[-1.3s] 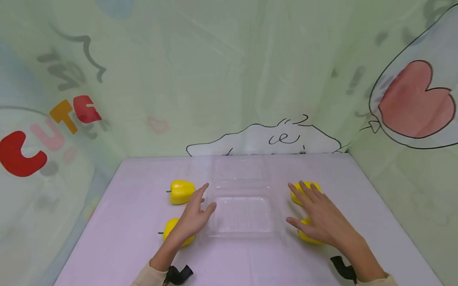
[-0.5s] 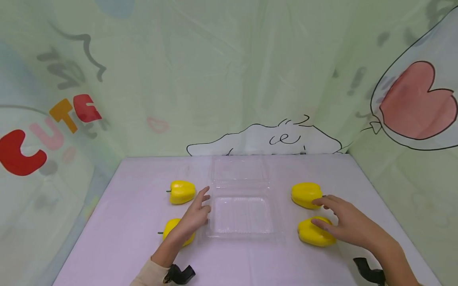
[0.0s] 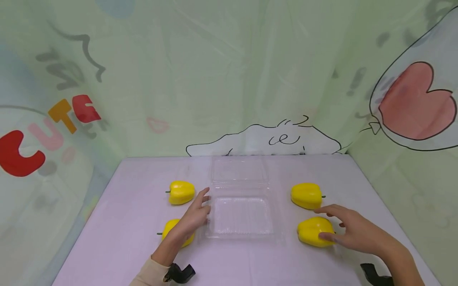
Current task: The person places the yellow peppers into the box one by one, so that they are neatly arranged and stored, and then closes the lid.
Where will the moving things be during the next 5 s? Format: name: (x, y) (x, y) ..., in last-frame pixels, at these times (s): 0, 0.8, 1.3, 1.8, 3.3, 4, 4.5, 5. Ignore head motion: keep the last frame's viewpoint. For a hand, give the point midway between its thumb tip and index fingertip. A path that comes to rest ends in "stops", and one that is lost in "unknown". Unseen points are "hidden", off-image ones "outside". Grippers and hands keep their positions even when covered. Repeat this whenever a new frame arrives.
yellow bell pepper: (316, 232) (316, 231) (315, 231) (315, 231) (304, 216) (281, 214) (270, 215) (264, 217)
right hand: (326, 224) (325, 230) (325, 230) (324, 230) (313, 215) (291, 214) (280, 214) (273, 216)

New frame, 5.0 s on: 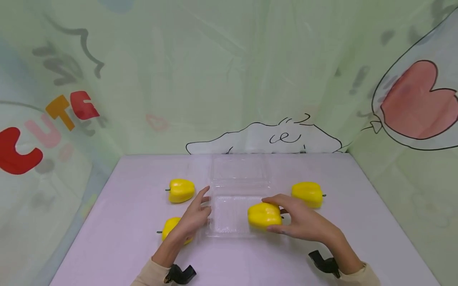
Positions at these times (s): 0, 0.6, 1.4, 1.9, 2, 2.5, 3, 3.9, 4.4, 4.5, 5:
yellow bell pepper: (265, 216) (259, 220) stops
right hand: (274, 215) (270, 219) (266, 219) (266, 219) (266, 219) (267, 217) (289, 197) (313, 190) stops

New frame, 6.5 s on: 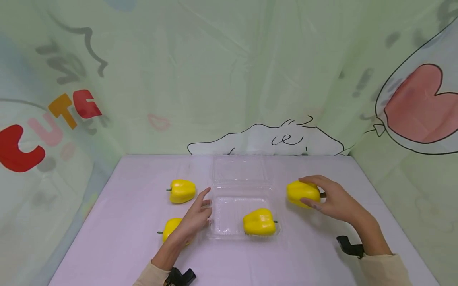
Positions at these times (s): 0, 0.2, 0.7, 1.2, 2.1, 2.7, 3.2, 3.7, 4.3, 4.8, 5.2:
yellow bell pepper: (303, 194) (301, 194) (289, 193) (278, 193) (268, 194) (263, 196) (259, 197) stops
right hand: (310, 191) (307, 191) (295, 190) (285, 191) (275, 192) (270, 194) (266, 195) (266, 196) (265, 198) (265, 196) (269, 193)

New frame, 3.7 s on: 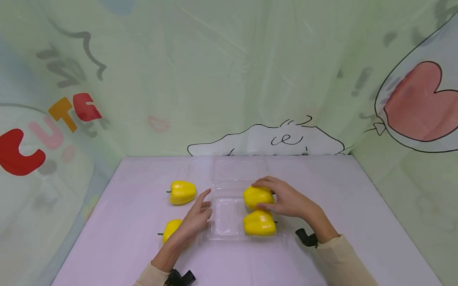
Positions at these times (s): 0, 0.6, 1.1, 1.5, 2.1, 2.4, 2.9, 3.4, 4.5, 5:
right hand: (265, 196) (264, 198) (265, 197) (269, 193) (269, 195) (269, 195) (269, 197) (269, 197) (280, 194) (285, 200)

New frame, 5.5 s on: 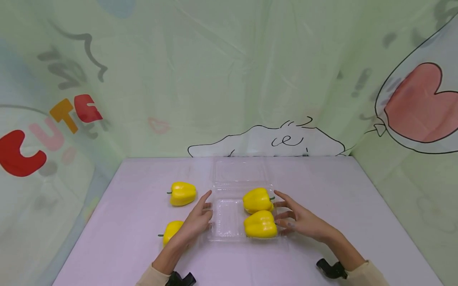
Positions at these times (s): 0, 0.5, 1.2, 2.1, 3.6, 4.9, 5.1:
yellow bell pepper: (178, 235) (178, 235) (178, 235) (178, 235) (179, 236) (185, 224) (187, 223)
left hand: (222, 201) (222, 200) (223, 201) (195, 203) (188, 230) (193, 219) (194, 219)

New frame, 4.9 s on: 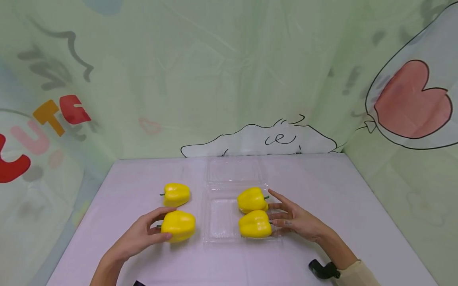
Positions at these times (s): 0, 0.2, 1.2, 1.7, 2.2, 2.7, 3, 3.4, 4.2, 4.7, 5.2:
yellow bell pepper: (178, 226) (181, 225) (207, 221) (222, 222) (226, 222) stops
left hand: (187, 221) (188, 220) (215, 216) (232, 217) (235, 218) (234, 220) stops

